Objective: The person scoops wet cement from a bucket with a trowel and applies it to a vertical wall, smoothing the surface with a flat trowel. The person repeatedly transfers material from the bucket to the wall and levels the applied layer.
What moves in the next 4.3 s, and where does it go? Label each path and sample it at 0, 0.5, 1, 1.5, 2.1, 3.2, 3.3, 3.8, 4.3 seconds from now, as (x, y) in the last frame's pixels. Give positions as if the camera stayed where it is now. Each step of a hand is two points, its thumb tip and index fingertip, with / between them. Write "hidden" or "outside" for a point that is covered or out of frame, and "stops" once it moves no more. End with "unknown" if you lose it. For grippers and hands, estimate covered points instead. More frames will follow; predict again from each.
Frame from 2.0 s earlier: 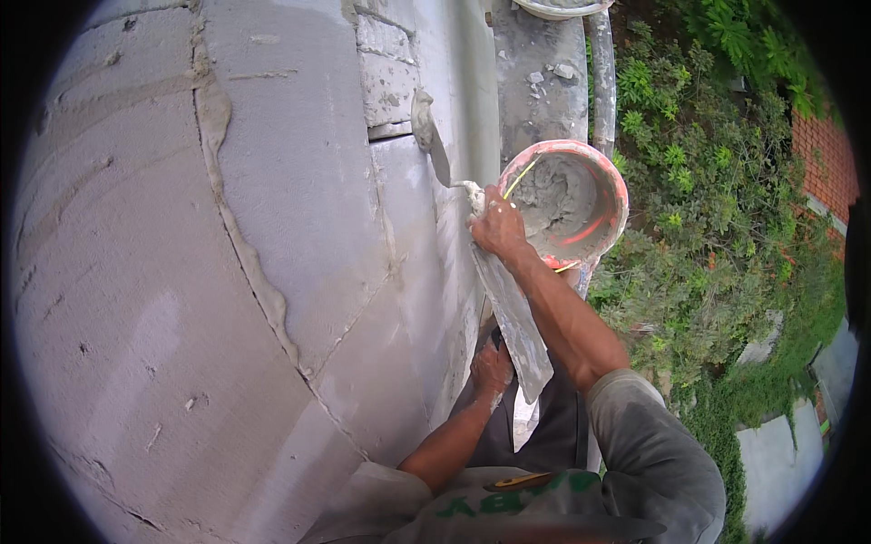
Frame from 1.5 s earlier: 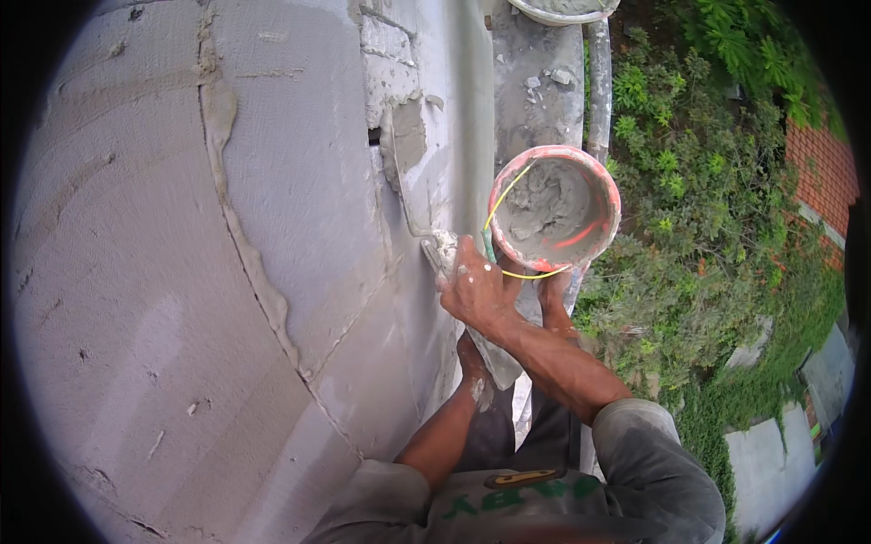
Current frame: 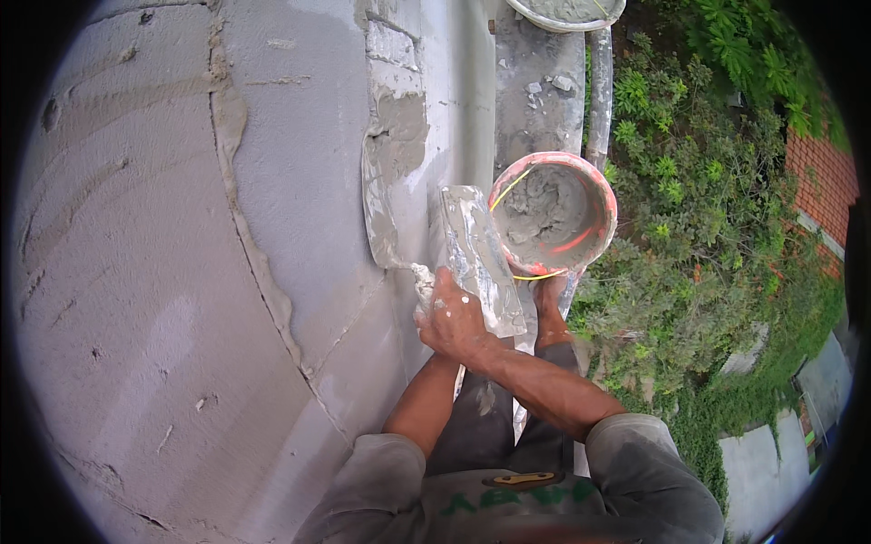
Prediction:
pointed masonry trowel: (381, 224) (410, 158) (397, 232) (386, 285) (569, 218) (520, 243) (521, 245) (551, 234) (425, 131)
flat rectangular plastering trowel: (482, 258) (471, 289) (456, 238) (471, 271) (481, 254) (469, 251) (466, 250) (471, 243) (472, 261)
left hand: (445, 280)/(460, 271) (458, 279)/(473, 272) (455, 276)/(468, 268) (463, 286)/(474, 278) (475, 262)/(479, 264) (461, 260)/(464, 259) (459, 260)/(463, 257) (458, 252)/(468, 254) (458, 262)/(471, 260)
right hand: (422, 314)/(440, 274) (439, 228)/(462, 192) (444, 297)/(455, 256) (456, 339)/(465, 303) (601, 226)/(605, 223) (527, 287)/(538, 274) (524, 291)/(536, 275) (558, 271)/(568, 244) (451, 194)/(470, 170)

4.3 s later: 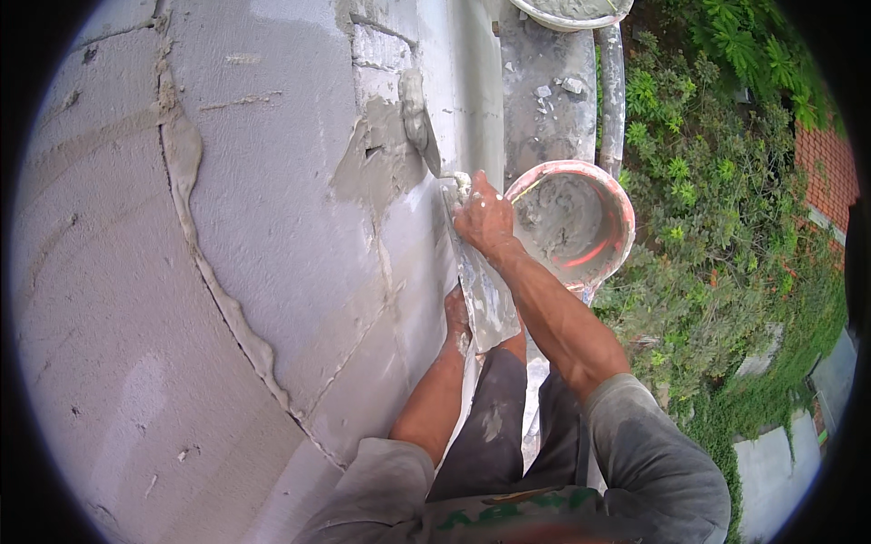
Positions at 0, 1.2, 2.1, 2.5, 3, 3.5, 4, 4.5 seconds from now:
pointed masonry trowel: (427, 141) (446, 143) (437, 162) (427, 95) (412, 162) (428, 81) (348, 225) (432, 148)
flat rectangular plastering trowel: (482, 279) (483, 266) (488, 292) (483, 261) (498, 310) (481, 259) (472, 223) (493, 297)
left hand: (466, 280)/(481, 278) (472, 266)/(485, 264) (468, 259)/(483, 256) (477, 270)/(493, 265) (480, 286)/(492, 281) (479, 266)/(493, 261) (467, 272)/(482, 266) (477, 294)/(488, 290)
right hand: (457, 209)/(477, 183) (472, 205)/(485, 185) (451, 246)/(462, 206) (452, 147)/(468, 136) (458, 230)/(472, 198) (457, 135)/(470, 117) (429, 261)/(436, 224) (452, 203)/(463, 183)

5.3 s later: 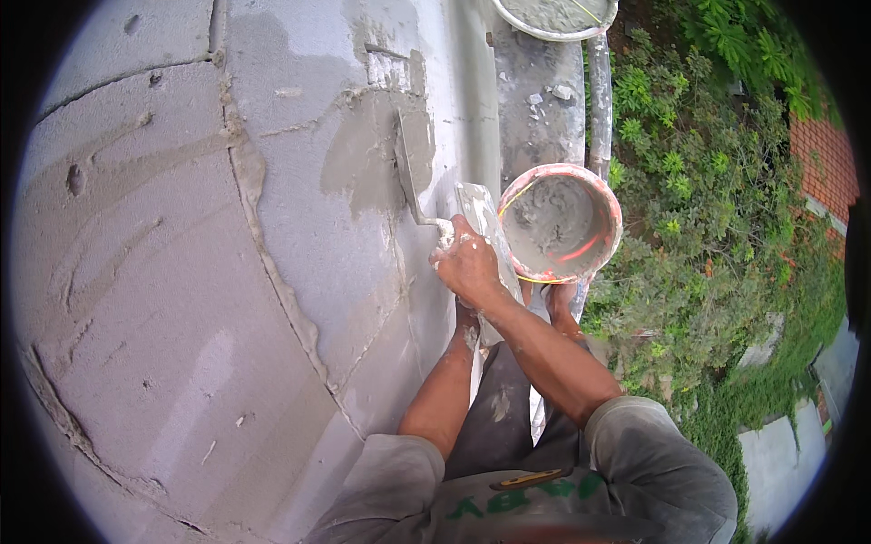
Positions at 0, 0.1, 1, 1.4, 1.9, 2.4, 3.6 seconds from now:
pointed masonry trowel: (410, 184) (406, 172) (393, 224) (442, 135) (375, 170) (392, 88) (582, 207)
flat rectangular plastering trowel: (490, 242) (494, 252) (503, 264) (495, 277) (497, 273) (498, 268) (496, 252)
right hand: (436, 257)/(453, 233) (426, 250)/(445, 228) (426, 299)/(437, 276) (450, 215)/(468, 182) (428, 254)/(432, 222) (416, 156)/(440, 137) (609, 213)/(612, 206)

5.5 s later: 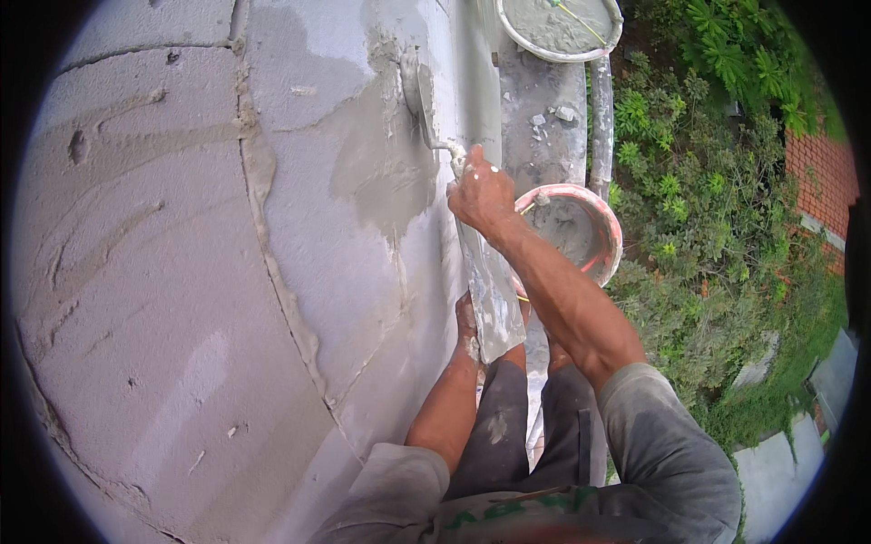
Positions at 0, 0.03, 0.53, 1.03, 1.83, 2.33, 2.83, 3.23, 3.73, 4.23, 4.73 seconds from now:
pointed masonry trowel: (425, 114) (423, 116) (397, 189) (412, 103) (435, 130) (373, 230) (434, 102) (379, 166) (601, 281) (622, 343) (646, 469)
flat rectangular plastering trowel: (490, 286) (492, 285) (483, 212) (499, 287) (491, 299) (492, 255) (491, 289) (488, 321) (507, 272) (537, 317) (517, 360)
left hand: (476, 287)/(490, 281) (479, 289)/(491, 283) (479, 273)/(493, 269) (486, 289)/(500, 287) (479, 300)/(490, 300) (469, 290)/(480, 289) (494, 304)/(503, 293) (468, 295)/(483, 286) (478, 272)/(509, 253) (499, 304)/(529, 274) (469, 377)/(509, 321)
right hand: (455, 187)/(474, 163) (453, 190)/(473, 166) (456, 269)/(471, 230) (455, 178)/(468, 151) (458, 189)/(475, 170) (428, 305)/(443, 270) (465, 164)/(473, 155) (424, 262)/(446, 218) (621, 372)/(639, 322) (702, 403)/(728, 402) (695, 502)/(713, 503)

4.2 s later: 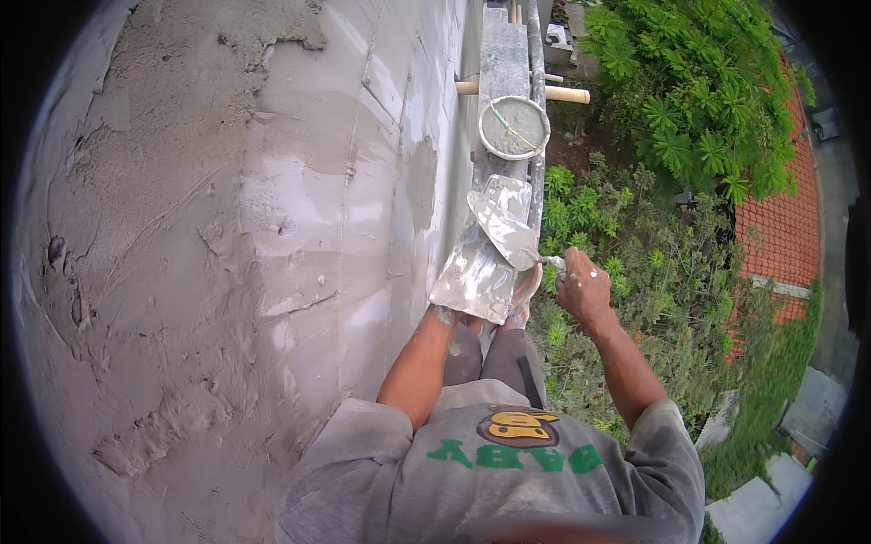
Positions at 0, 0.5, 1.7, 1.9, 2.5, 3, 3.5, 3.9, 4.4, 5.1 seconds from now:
pointed masonry trowel: (509, 237) (537, 294) (534, 241) (508, 262) (506, 188) (330, 108) (257, 144) (380, 176) (547, 293) (437, 195)
flat rectangular plastering trowel: (480, 258) (471, 252) (448, 243) (439, 248) (441, 253) (419, 285) (429, 294) (428, 269) (454, 301) (456, 298)
left hand: (464, 246)/(477, 241) (454, 249)/(468, 240) (431, 245)/(447, 220) (442, 255)/(455, 235) (425, 247)/(454, 235) (399, 280)/(432, 275) (424, 269)/(448, 269) (423, 267)/(448, 267) (437, 285)/(457, 288) (442, 271)/(458, 274)
right hand: (562, 274)/(571, 264) (593, 344)/(600, 330) (556, 314)/(558, 303) (531, 341)/(530, 318) (520, 312)/(529, 247) (350, 238)/(390, 181) (304, 294)/(345, 240) (449, 328)/(483, 280) (569, 344)/(581, 333) (446, 259)/(474, 234)

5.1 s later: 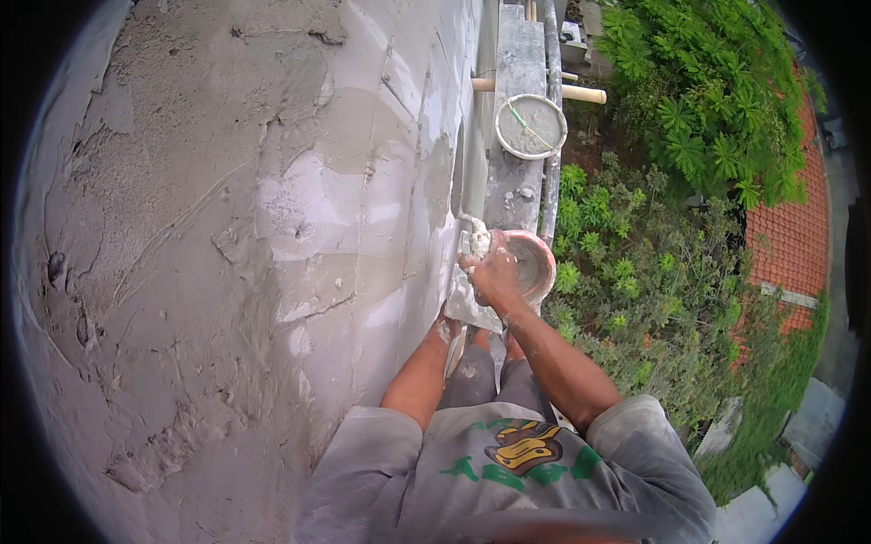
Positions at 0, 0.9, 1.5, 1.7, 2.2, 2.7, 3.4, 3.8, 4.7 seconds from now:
pointed masonry trowel: (456, 193) (413, 175) (410, 168) (417, 168) (417, 169) (419, 223) (401, 230) (407, 242) (572, 269)
flat rectangular plastering trowel: (470, 296) (462, 207) (461, 205) (458, 201) (463, 220) (479, 303) (448, 275) (454, 292) (461, 307)
left hand: (457, 270)/(472, 273) (449, 226)/(463, 230) (437, 231)/(450, 234) (437, 230)/(450, 234) (440, 233)/(452, 237) (453, 290)/(465, 297) (435, 295)/(446, 301) (430, 297)/(441, 303) (443, 309)/(453, 316)
right hand: (463, 258)/(492, 234) (415, 237)/(439, 218) (418, 231)/(443, 213) (420, 233)/(447, 215) (423, 235)/(447, 220) (426, 285)/(451, 266) (403, 298)/(431, 277) (406, 304)/(435, 284) (570, 331)/(579, 320)

